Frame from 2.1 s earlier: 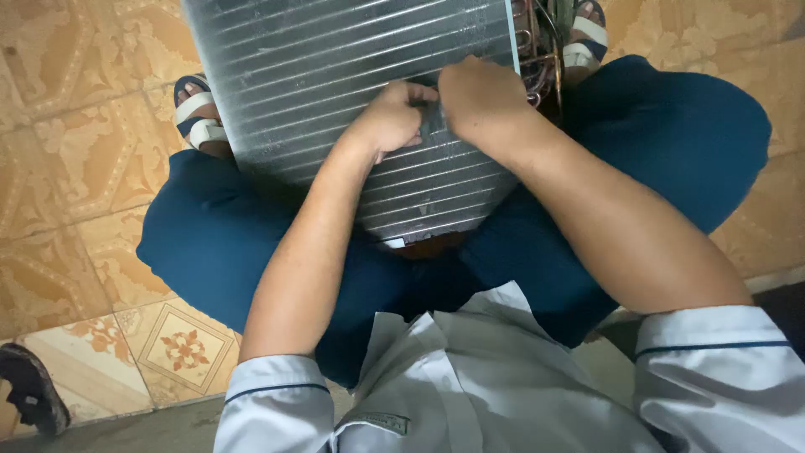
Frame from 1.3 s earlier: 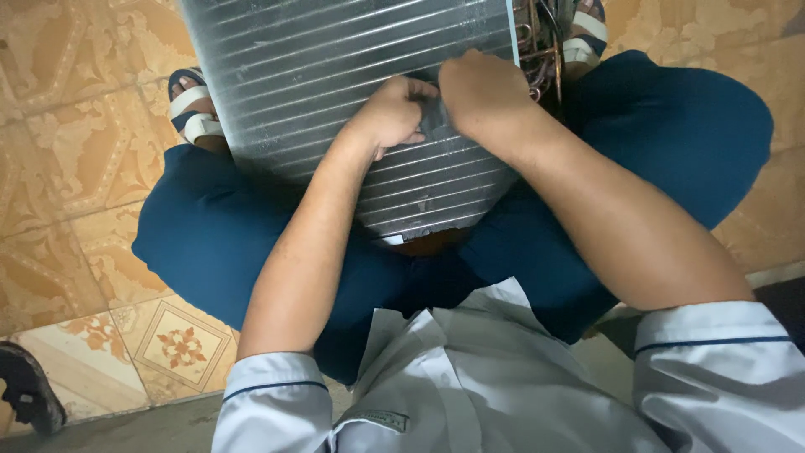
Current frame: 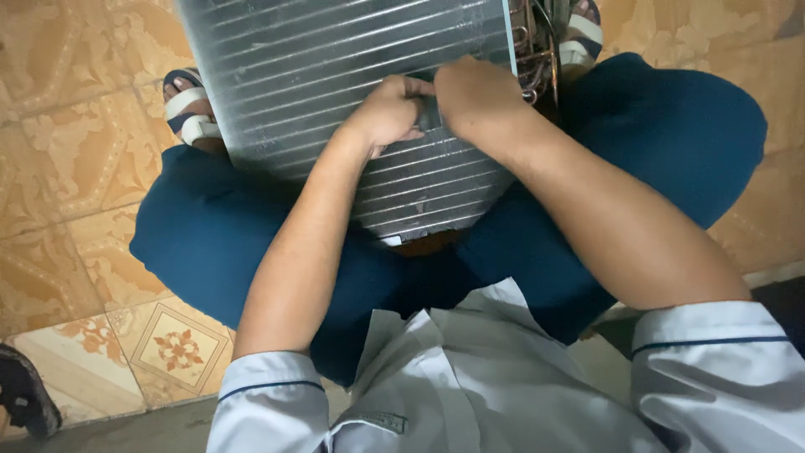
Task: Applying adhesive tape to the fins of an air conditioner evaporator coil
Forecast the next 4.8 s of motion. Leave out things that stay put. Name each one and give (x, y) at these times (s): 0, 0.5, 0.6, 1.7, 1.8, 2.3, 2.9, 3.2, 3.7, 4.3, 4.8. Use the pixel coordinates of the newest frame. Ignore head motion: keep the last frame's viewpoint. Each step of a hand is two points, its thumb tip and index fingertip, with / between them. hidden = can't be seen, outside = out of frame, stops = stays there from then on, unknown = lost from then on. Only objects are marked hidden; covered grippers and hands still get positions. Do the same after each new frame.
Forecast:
left hand: (413, 108)/(436, 93) (413, 105)/(434, 91) (413, 99)/(435, 92) (406, 122)/(433, 99) (403, 123)/(432, 101) (407, 117)/(433, 99) (410, 114)/(433, 98) (407, 116)/(431, 99) (409, 107)/(432, 95) stops

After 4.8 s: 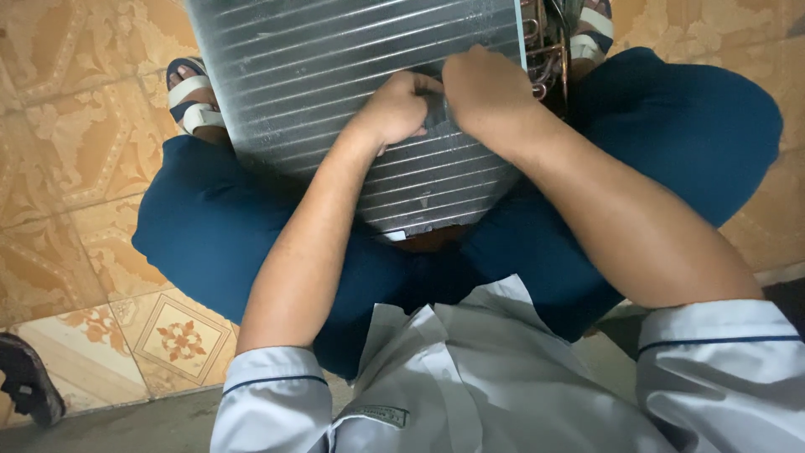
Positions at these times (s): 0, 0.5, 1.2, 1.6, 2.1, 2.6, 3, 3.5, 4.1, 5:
right hand: (464, 85)/(466, 85) (463, 82)/(466, 86) (468, 89)/(464, 89) (470, 91)/(467, 87) (470, 89)/(476, 97) (475, 92)/(478, 97) (477, 94)/(484, 90) (482, 107)/(488, 99) (482, 84)/(492, 100) (477, 111)/(472, 108)

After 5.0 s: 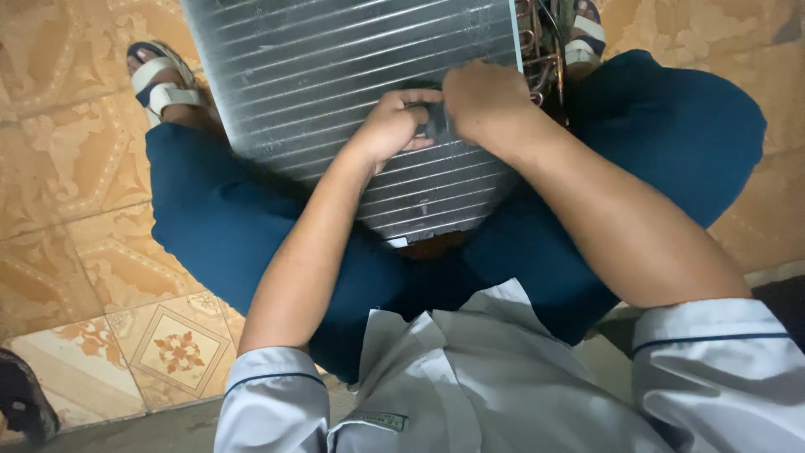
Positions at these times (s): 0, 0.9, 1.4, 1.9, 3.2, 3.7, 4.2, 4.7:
plain bent grey metal strip: (430, 117) (405, 96) (380, 105) (379, 100) (392, 101) stops
grey metal strip with white band: hidden (498, 96) (483, 111) (475, 96) (484, 59) (481, 62) (492, 53) (489, 55)
left hand: (422, 119)/(442, 100) (395, 116)/(397, 98) (366, 99)/(376, 102) (387, 110)/(366, 66) (404, 104)/(386, 63) (407, 99)/(403, 66) (407, 103)/(402, 71) (406, 105)/(403, 72)
right hand: (478, 115)/(473, 112) (527, 96)/(528, 71) (487, 114)/(477, 104) (482, 102)/(478, 80) (484, 83)/(501, 92) (480, 84)/(491, 89) (495, 76)/(508, 84) (487, 71)/(494, 76)

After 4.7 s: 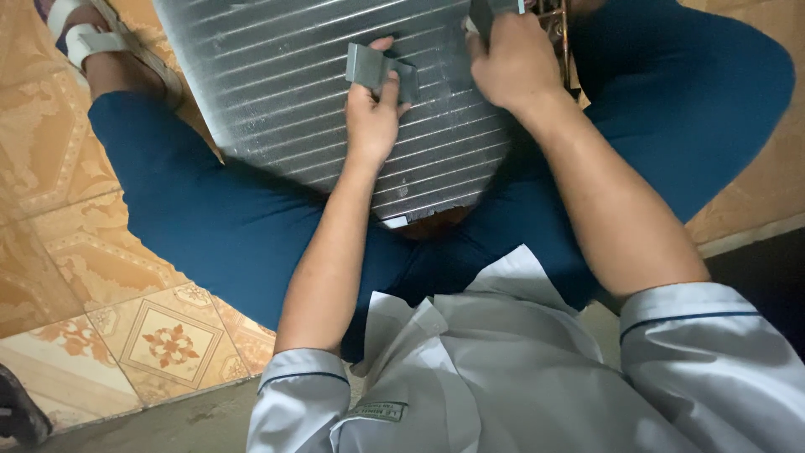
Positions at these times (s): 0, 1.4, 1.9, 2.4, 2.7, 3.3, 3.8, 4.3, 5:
plain bent grey metal strip: (381, 72) (385, 79) (333, 52) (324, 92) (302, 93) (330, 108) (336, 112) (384, 95) (359, 95)
grey metal strip with white band: (479, 19) (477, 39) (466, 42) (517, 80) (476, 123) (481, 91) (477, 93) (476, 100) (484, 98)
left hand: (392, 80)/(387, 42) (399, 93)/(393, 59) (317, 50)/(323, 20) (300, 114)/(278, 82) (288, 130)/(267, 120) (316, 145)/(308, 117) (325, 143)/(308, 112) (372, 123)/(359, 102) (359, 124)/(351, 112)
right hand: (478, 37)/(486, 42) (474, 58)/(489, 51) (461, 62)/(472, 11) (498, 89)/(488, 60) (469, 125)/(463, 106) (476, 103)/(467, 69) (473, 97)/(468, 71) (464, 106)/(447, 83) (472, 100)/(462, 72)

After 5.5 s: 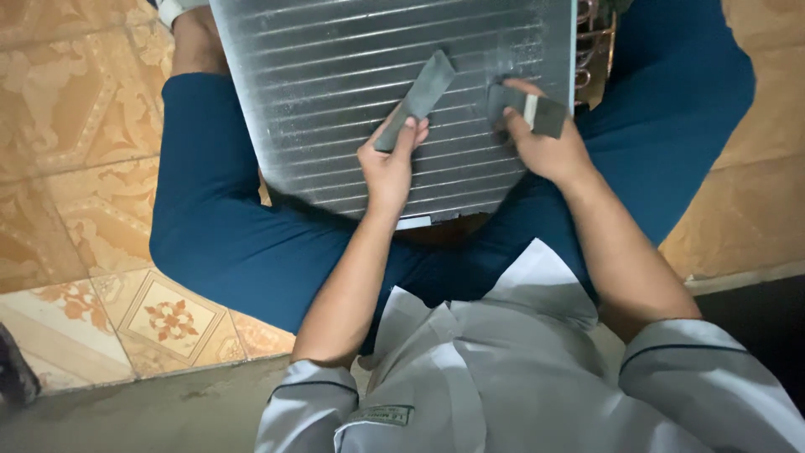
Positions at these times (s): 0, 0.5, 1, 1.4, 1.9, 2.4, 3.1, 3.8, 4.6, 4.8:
plain bent grey metal strip: (416, 101) (443, 117) (442, 106) (442, 118) (358, 104) (205, 127) (218, 120) (223, 120) stops
grey metal strip with white band: (528, 109) (527, 100) (521, 104) (516, 104) (527, 98) (350, 97) (308, 116) (302, 130) stops
left hand: (410, 124)/(407, 105) (438, 134)/(426, 144) (437, 123)/(437, 124) (453, 129)/(446, 95) (365, 111)/(342, 78) (216, 129)/(210, 107) (232, 119)/(228, 98) (239, 119)/(235, 101) stops
right hand: (513, 116)/(506, 85) (509, 104)/(503, 101) (505, 109)/(503, 84) (502, 111)/(497, 85) (498, 101)/(499, 60) (321, 116)/(312, 67) (296, 116)/(286, 83) (291, 135)/(279, 96) (299, 139)/(284, 100) (296, 140)/(282, 103)

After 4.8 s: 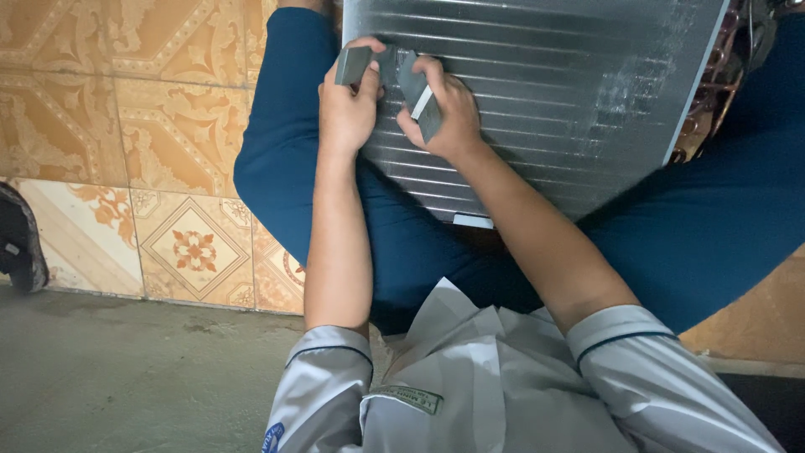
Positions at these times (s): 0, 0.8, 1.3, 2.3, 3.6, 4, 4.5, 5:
plain bent grey metal strip: (362, 65) (364, 65) (364, 65) (368, 70) (402, 62) (398, 64) (384, 64) (367, 68)
grey metal strip with white band: (421, 98) (422, 98) (421, 99) (424, 101) (429, 114) (425, 113) (434, 105) (461, 73)
left hand: (375, 68)/(383, 48) (378, 68)/(385, 50) (376, 67)/(385, 48) (375, 71)/(382, 50) (403, 78)/(407, 51) (400, 80)/(400, 52) (393, 72)/(392, 45) (374, 61)/(378, 36)
right hand: (410, 107)/(416, 66) (411, 106)/(417, 66) (410, 106)/(415, 68) (407, 117)/(414, 72) (409, 124)/(415, 93) (403, 125)/(410, 94) (412, 114)/(425, 84) (440, 78)/(449, 44)

